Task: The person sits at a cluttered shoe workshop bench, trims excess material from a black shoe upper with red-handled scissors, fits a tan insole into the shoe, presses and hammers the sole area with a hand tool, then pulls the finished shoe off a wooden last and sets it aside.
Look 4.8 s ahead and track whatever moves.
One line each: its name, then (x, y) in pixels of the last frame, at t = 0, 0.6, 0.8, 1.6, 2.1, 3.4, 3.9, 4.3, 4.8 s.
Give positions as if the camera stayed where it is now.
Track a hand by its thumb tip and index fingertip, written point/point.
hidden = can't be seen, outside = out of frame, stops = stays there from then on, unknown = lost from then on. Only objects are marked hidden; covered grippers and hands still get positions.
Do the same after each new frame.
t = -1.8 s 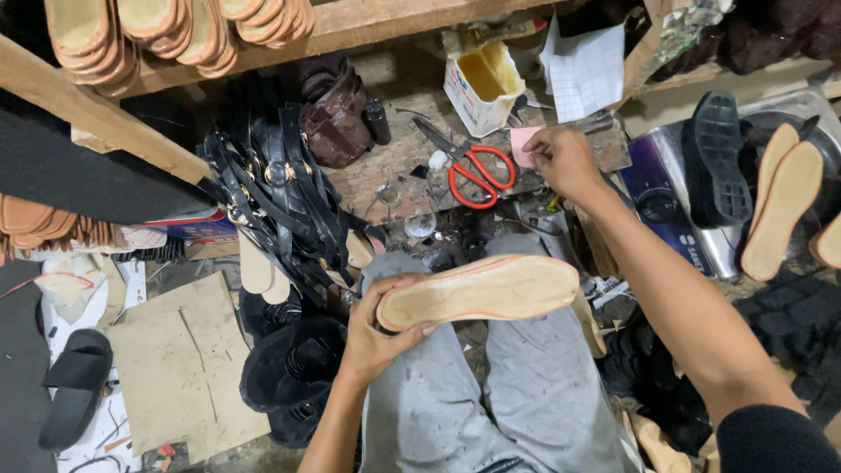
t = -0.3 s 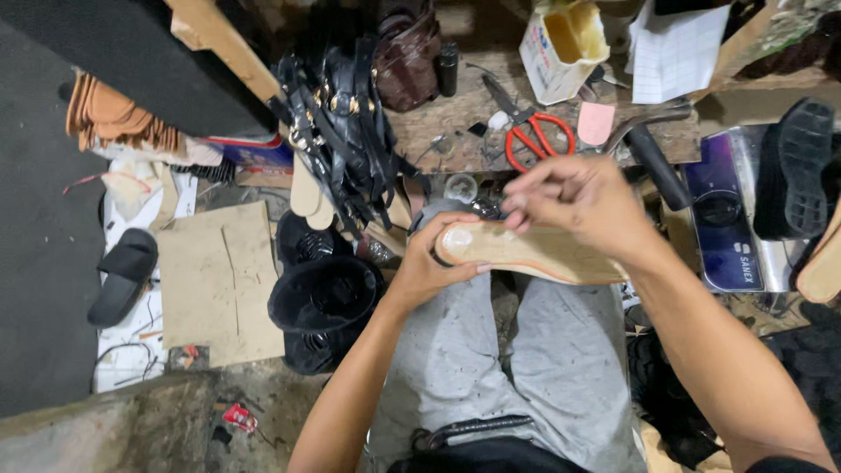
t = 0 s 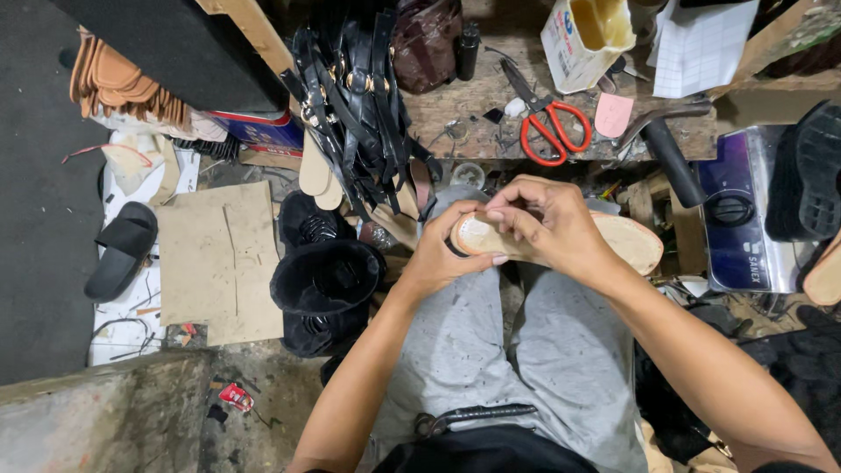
black-handled cobbler's hammer: (668, 150) (668, 150) (668, 150) (668, 150) (668, 150) (545, 249) (569, 272) (528, 253) (517, 251)
right hand: (494, 215)/(493, 212) (478, 211)/(479, 202) (479, 209)/(481, 202) (481, 208)/(483, 202) (472, 223)/(472, 210) (537, 273)/(548, 249) (542, 277)/(549, 251) (522, 281)/(553, 266) (518, 281)/(548, 260)

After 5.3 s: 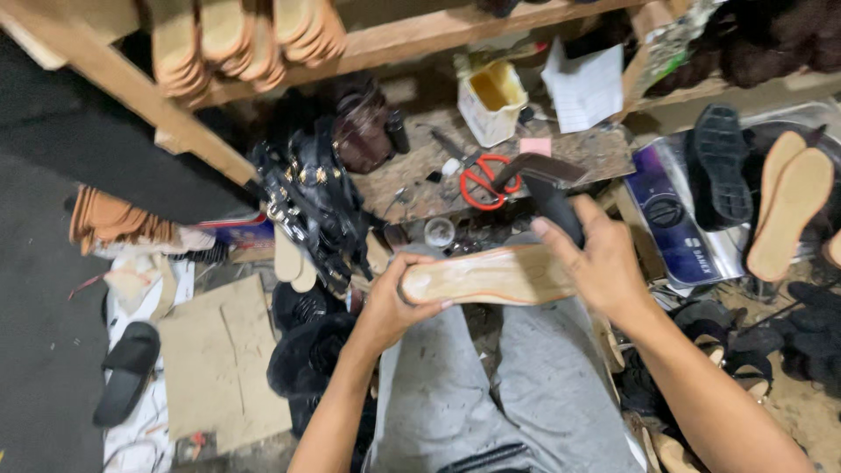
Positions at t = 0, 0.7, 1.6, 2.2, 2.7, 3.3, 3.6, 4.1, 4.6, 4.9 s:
wooden shoe last with tan insole: (493, 279) (549, 217) (552, 374) (493, 418) (475, 301) (538, 462) (519, 406) (517, 281) (513, 274) (515, 273)
black-handled cobbler's hammer: (552, 200) (604, 168) stops
left hand: (449, 302)/(431, 260) (556, 272)/(530, 197) (564, 395)/(555, 311) (490, 408)/(500, 313) (423, 225)/(467, 202) (540, 469)/(537, 332) (470, 361)/(453, 281) (434, 281)/(428, 262) (452, 279)/(427, 257) (446, 273)/(424, 254)
right hand: (543, 230)/(560, 222) (610, 213)/(599, 194) (532, 428)/(584, 395) (596, 428)/(588, 333) (618, 393)/(519, 372) (544, 446)/(524, 406) (570, 344)/(561, 336) (602, 252)/(587, 262) (596, 255)/(591, 258) (595, 258)/(593, 267)

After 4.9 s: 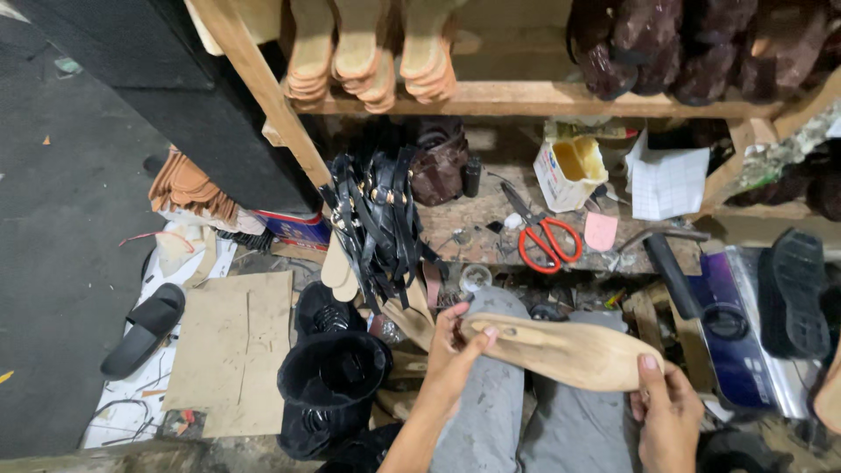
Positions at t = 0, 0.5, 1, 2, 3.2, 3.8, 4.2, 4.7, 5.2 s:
wooden shoe last with tan insole: (562, 352) (556, 348) (543, 348) (527, 343) (549, 346) stops
stack of brown leather shoe uppers: (438, 163) (438, 163) (438, 163) (438, 163) (446, 151) (427, 158) (430, 161) (456, 198) (440, 218)
small black cylindrical bottle: (472, 176) (472, 176) (472, 176) (472, 176) (476, 164) (488, 165) stops
left hand: (491, 333)/(470, 305) (479, 326)/(458, 304) (469, 327)/(444, 303) (450, 330)/(426, 307) (450, 165)/(436, 129) (410, 162)/(412, 153) (405, 201)/(388, 151) (397, 206)/(409, 192) (433, 293)/(437, 254)
right hand: (648, 359)/(643, 368) (639, 353)/(635, 359) (622, 368)/(655, 355) (616, 347)/(614, 348) (451, 158)/(455, 137) (462, 153)/(471, 128) (421, 154)/(423, 155) (480, 226)/(467, 218) (467, 279)/(459, 263)

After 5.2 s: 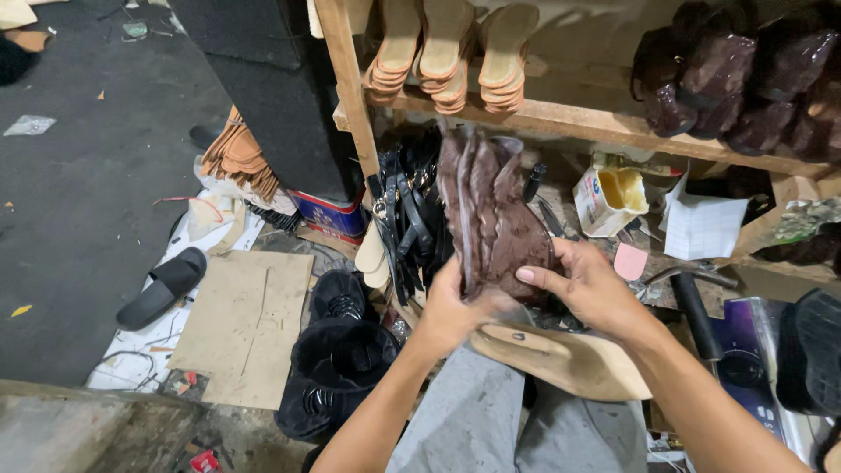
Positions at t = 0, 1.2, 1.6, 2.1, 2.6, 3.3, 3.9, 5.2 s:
stack of brown leather shoe uppers: (494, 221) (494, 173) stops
stack of black shoe uppers: (344, 357) (344, 357) (344, 357) (354, 348) (375, 344) (503, 337) (455, 330) (357, 345)
single black shoe upper: hidden hidden hidden hidden hidden hidden (534, 318) (691, 429)
left hand: (487, 285)/(492, 251) (509, 227)/(514, 194) (375, 408)/(366, 396) (332, 349)/(331, 350) (332, 373)/(347, 350) (482, 407)/(477, 376) (439, 357)/(442, 326) (365, 363)/(356, 349)

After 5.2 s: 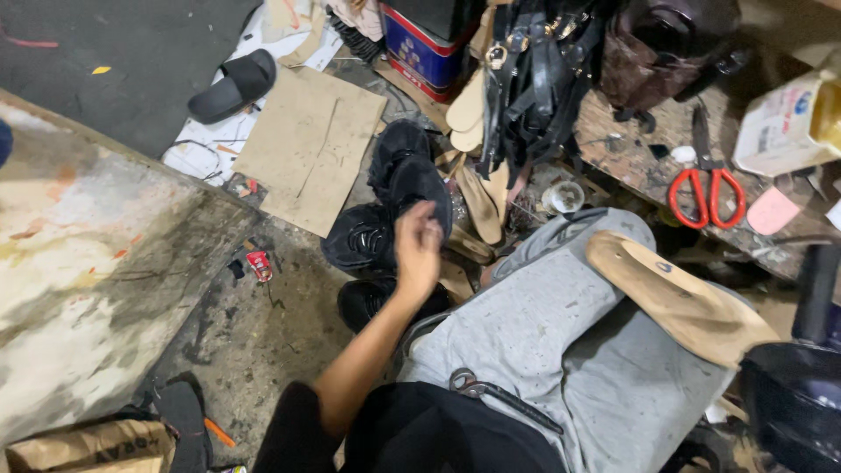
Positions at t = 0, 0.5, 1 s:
single black shoe upper: (791, 401) (786, 416) (825, 360)
left hand: (436, 221)/(429, 205) (593, 345)/(630, 343) (637, 245)/(683, 202)
right hand: (818, 415)/outside outside outside

